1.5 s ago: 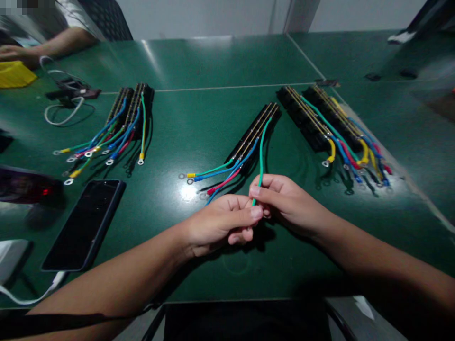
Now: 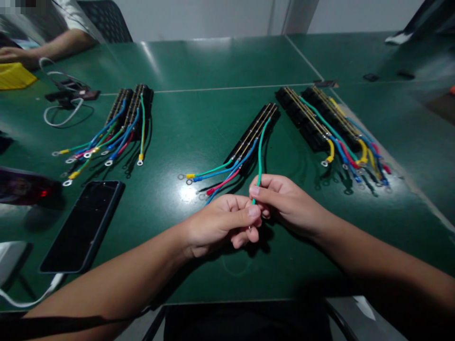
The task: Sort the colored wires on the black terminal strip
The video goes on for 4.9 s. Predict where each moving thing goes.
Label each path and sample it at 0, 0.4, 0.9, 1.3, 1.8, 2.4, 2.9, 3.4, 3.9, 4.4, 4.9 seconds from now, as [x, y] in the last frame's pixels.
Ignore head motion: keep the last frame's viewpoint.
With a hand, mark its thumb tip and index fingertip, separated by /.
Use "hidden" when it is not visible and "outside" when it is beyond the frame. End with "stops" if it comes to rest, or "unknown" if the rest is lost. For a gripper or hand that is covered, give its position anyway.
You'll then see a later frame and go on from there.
left hand: [267, 208]/[256, 224] [266, 209]/[252, 223] [266, 210]/[253, 224] [268, 209]/[256, 222] [265, 208]/[257, 223] [261, 213]/[251, 221] [266, 208]/[259, 223] [268, 231]/[258, 224] [270, 231]/[265, 225] [262, 219]/[254, 222] [262, 217]/[255, 224]
right hand: [246, 193]/[253, 198] [247, 192]/[254, 199] [246, 192]/[255, 197] [246, 191]/[255, 198] [247, 190]/[253, 197] [247, 190]/[254, 197] [247, 191]/[254, 197] [249, 190]/[259, 204] [244, 197]/[257, 209] stops

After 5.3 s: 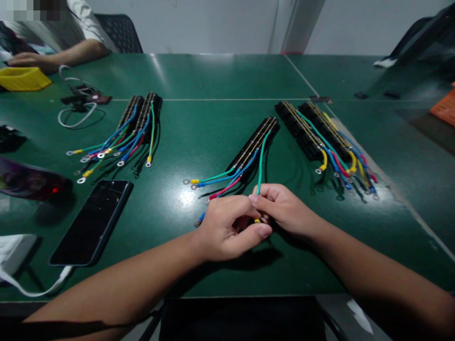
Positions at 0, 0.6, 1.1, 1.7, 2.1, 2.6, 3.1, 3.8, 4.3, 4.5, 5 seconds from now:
green wire with yellow ring terminal on black terminal strip: [260, 172] [267, 169] [269, 168] [267, 168] [265, 169] stops
left hand: [272, 229]/[260, 225] [264, 221]/[258, 225] [262, 220]/[259, 224] [268, 224]/[259, 224] [272, 217]/[264, 223] [269, 211]/[264, 224] [268, 209]/[265, 221] [269, 210]/[262, 219] [271, 210]/[265, 219] [269, 209]/[265, 221] [274, 215]/[258, 223]
right hand: [245, 199]/[254, 209] [255, 186]/[265, 198] [258, 185]/[269, 199] [257, 185]/[269, 201] [255, 189]/[268, 204] [254, 189]/[264, 203] [254, 188]/[262, 201] stops

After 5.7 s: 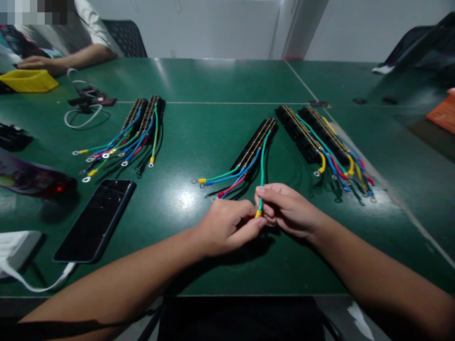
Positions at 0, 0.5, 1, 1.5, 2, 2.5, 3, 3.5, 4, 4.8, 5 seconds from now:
left hand: [262, 223]/[255, 224] [262, 219]/[256, 225] [263, 219]/[256, 227] [264, 219]/[256, 228] [264, 219]/[257, 227] [273, 234]/[261, 211] [270, 225]/[266, 216] [268, 222]/[262, 217] [267, 223]/[253, 216] [255, 210]/[247, 212] [253, 209]/[247, 213]
right hand: [254, 188]/[267, 209] [256, 186]/[268, 207] [256, 189]/[268, 205] [256, 189]/[269, 206] [257, 188]/[268, 205] [257, 189]/[269, 207] [249, 191]/[260, 208] [249, 193]/[261, 210] [251, 188]/[261, 205] [253, 185]/[260, 201] [254, 185]/[260, 201]

